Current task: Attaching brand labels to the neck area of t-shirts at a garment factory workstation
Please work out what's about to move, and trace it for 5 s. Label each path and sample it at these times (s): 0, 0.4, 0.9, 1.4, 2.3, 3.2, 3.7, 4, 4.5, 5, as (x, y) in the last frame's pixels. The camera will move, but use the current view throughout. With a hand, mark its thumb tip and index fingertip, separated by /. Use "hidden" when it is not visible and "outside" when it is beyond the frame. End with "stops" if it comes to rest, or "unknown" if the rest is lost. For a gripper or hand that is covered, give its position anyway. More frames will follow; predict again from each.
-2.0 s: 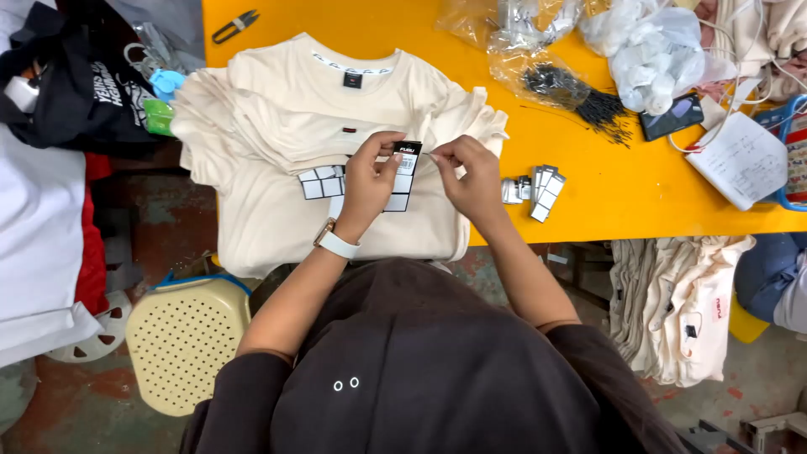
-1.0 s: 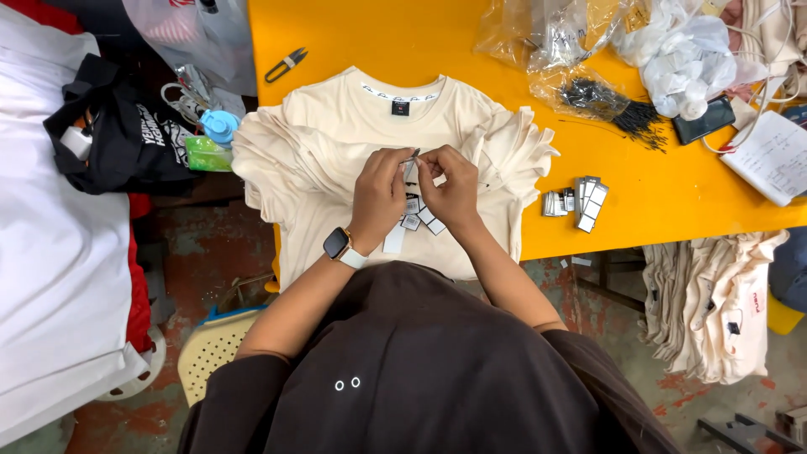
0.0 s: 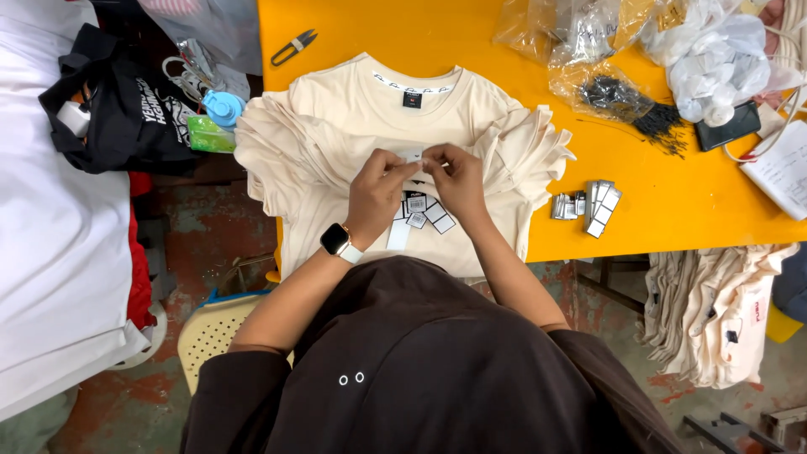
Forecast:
black and white hang tag set: (409, 156) (383, 153) (407, 134) (407, 153) (407, 143) (413, 135) (411, 138) (408, 138) (410, 147) (412, 151)
cream t-shirt: (409, 126) (409, 126) (409, 126) (425, 122) (422, 127) (398, 126) (395, 137) stops
left hand: (401, 168)/(417, 166) (426, 170)/(431, 173) (396, 117)/(399, 103) (410, 102)/(409, 104) (389, 123)/(402, 120) (400, 125)/(402, 111) (394, 119)/(397, 108) (393, 121)/(387, 102) (399, 133)/(400, 124) (401, 144)/(403, 139)
right hand: (425, 160)/(424, 154) (427, 163)/(420, 156) (441, 78)/(439, 74) (431, 104)/(432, 106) (426, 117)/(430, 96) (396, 79)/(389, 76) (403, 102)/(400, 86) (399, 102)/(397, 93) (397, 111)/(400, 114) (402, 124)/(404, 121)

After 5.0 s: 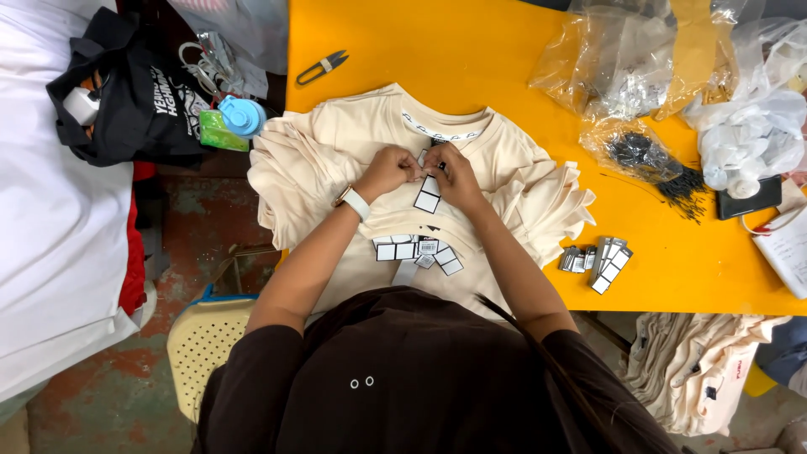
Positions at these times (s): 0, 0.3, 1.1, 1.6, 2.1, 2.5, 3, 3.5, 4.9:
black and white hang tag set: (430, 192) (429, 194) (414, 237) (414, 237) (414, 237) (414, 237) (414, 237) (414, 237) hidden
long black and white hang tag: hidden hidden hidden hidden hidden (644, 274) (609, 268) (606, 284) (463, 268)
small barcode tag: hidden hidden hidden hidden (590, 264) (587, 279) (557, 265) (597, 272) (465, 254)
cream t-shirt: (416, 183) (416, 183) (426, 197) (386, 175) stops
left hand: (420, 176)/(421, 172) (419, 170)/(418, 167) (368, 208)/(378, 197) (414, 270)/(426, 251) (511, 313)/(520, 302) (589, 299)/(567, 278) (562, 266)/(554, 266) (606, 276)/(600, 267) (467, 260)/(466, 244)
right hand: (425, 165)/(428, 163) (416, 159)/(415, 158) (482, 253)/(478, 248) (587, 276)/(596, 253) (592, 277)/(599, 253) (578, 291)/(591, 264) (619, 256)/(629, 254) (617, 257)/(619, 252) (474, 254)/(475, 254)

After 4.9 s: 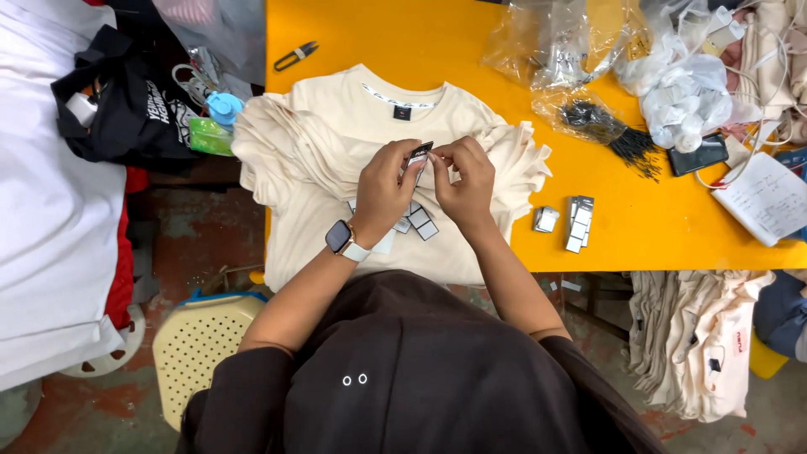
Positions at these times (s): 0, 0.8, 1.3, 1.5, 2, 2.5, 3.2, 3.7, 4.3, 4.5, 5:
long black and white hang tag: (417, 160) (390, 136) (379, 137) (383, 141) (356, 136) (366, 134) (383, 142) (376, 141) (389, 147) (355, 158) (402, 139)
small barcode tag: (420, 153) (392, 133) (382, 135) hidden hidden hidden hidden (383, 136) (394, 137) (397, 137) (405, 137)
left hand: (423, 159)/(420, 142) (394, 141)/(391, 125) (381, 142)/(377, 126) (373, 140)/(374, 141) (403, 146)/(395, 153) (400, 147)/(393, 157) (385, 138)/(385, 148) (385, 141)/(374, 135) (381, 147)/(384, 155) (388, 161)/(389, 166) (402, 142)/(405, 127)
right hand: (428, 151)/(429, 152) (398, 131)/(400, 136) (387, 133)/(389, 130) (386, 139)/(386, 119) (403, 153)/(401, 146) (408, 146)/(408, 141) (419, 129)/(418, 127) (395, 161)/(397, 148) (394, 157)/(394, 134) (400, 173)/(391, 159) (441, 107)/(435, 106)

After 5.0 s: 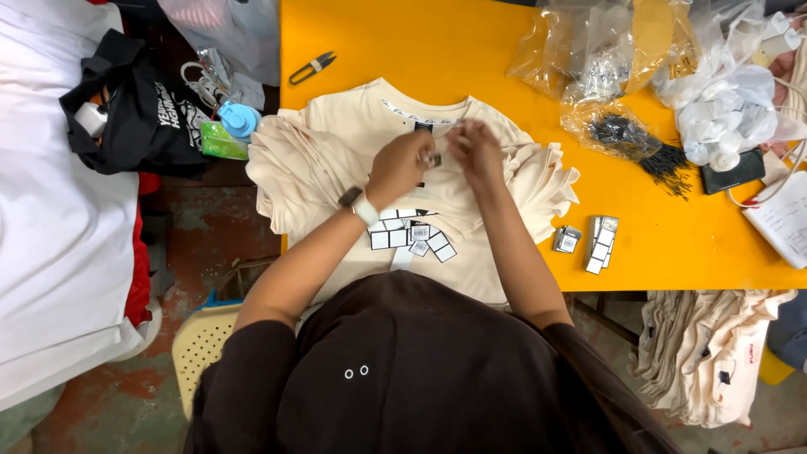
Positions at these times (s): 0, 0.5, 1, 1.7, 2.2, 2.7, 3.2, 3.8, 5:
long black and white hang tag: (427, 160) (410, 165) (410, 165) (410, 165) (410, 165) (410, 165) (410, 165) (410, 165) (423, 155)
cream t-shirt: (410, 131) (431, 146) (440, 145) (438, 146) (432, 144) (432, 145) (431, 146) (432, 150) (430, 155)
left hand: (428, 164)/(432, 149) (407, 134)/(398, 110) (422, 129)/(423, 130) (431, 128)/(430, 129) (394, 135)/(404, 129) (419, 132)/(424, 120) (422, 132)/(425, 125) (423, 133)/(424, 119) (423, 144)/(419, 142)
right hand: (469, 123)/(462, 121) (449, 129)/(445, 119) (444, 136)/(446, 119) (448, 138)/(446, 134) (445, 142)/(453, 124) (454, 131)/(452, 130) (437, 130)/(438, 123) (435, 142)/(437, 119) (427, 137)/(420, 129)

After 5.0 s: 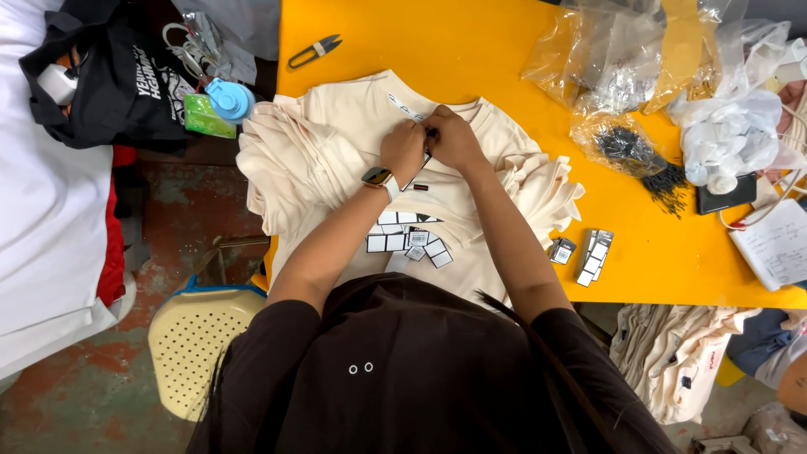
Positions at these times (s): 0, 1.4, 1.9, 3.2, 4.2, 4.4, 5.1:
long black and white hang tag: (422, 159) (408, 172) (403, 168) stops
cream t-shirt: (431, 164) (428, 168) (428, 168) (428, 168) (437, 161) (420, 194) (417, 163)
left hand: (422, 144)/(418, 142) (417, 132)/(418, 131) (407, 131)/(409, 126) (407, 145)/(406, 144) (380, 111)/(404, 51) (345, 200)/(360, 183) (444, 265)/(452, 249)
right hand: (427, 138)/(420, 129) (432, 135)/(426, 127) (415, 128)/(415, 124) (408, 134)/(410, 140) (487, 185)/(478, 170) (468, 247)/(465, 238) (547, 262)/(563, 237)

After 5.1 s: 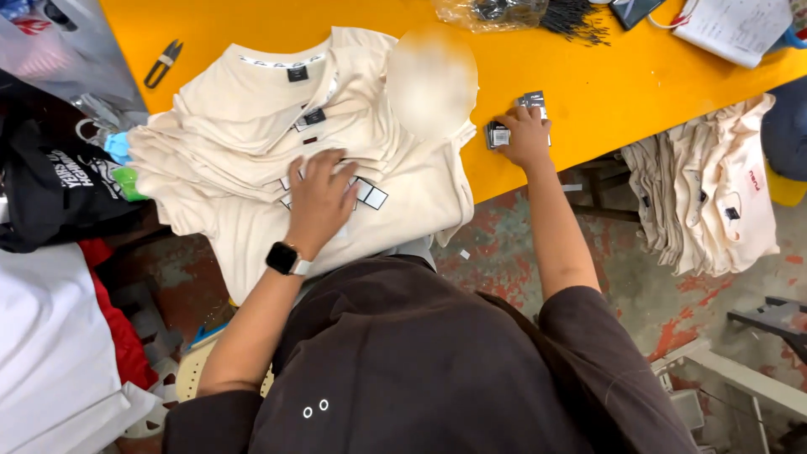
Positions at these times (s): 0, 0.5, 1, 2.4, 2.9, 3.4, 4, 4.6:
black and white hang tag set: (499, 136) (503, 137) (506, 139) (479, 141) (485, 138) (450, 134) (334, 144) (324, 164)
left hand: (358, 185)/(356, 166) (491, 175)/(487, 173) (500, 143)/(491, 139) (471, 126)/(470, 123) (482, 120)/(483, 100) (447, 112)/(447, 96) (324, 144)/(326, 128) (314, 171)/(322, 167)
right hand: (496, 153)/(497, 120) (502, 155)/(504, 119) (505, 165)/(513, 113) (584, 53)/(591, 53) outside outside (348, 143)/(351, 125) (337, 164)/(317, 143)

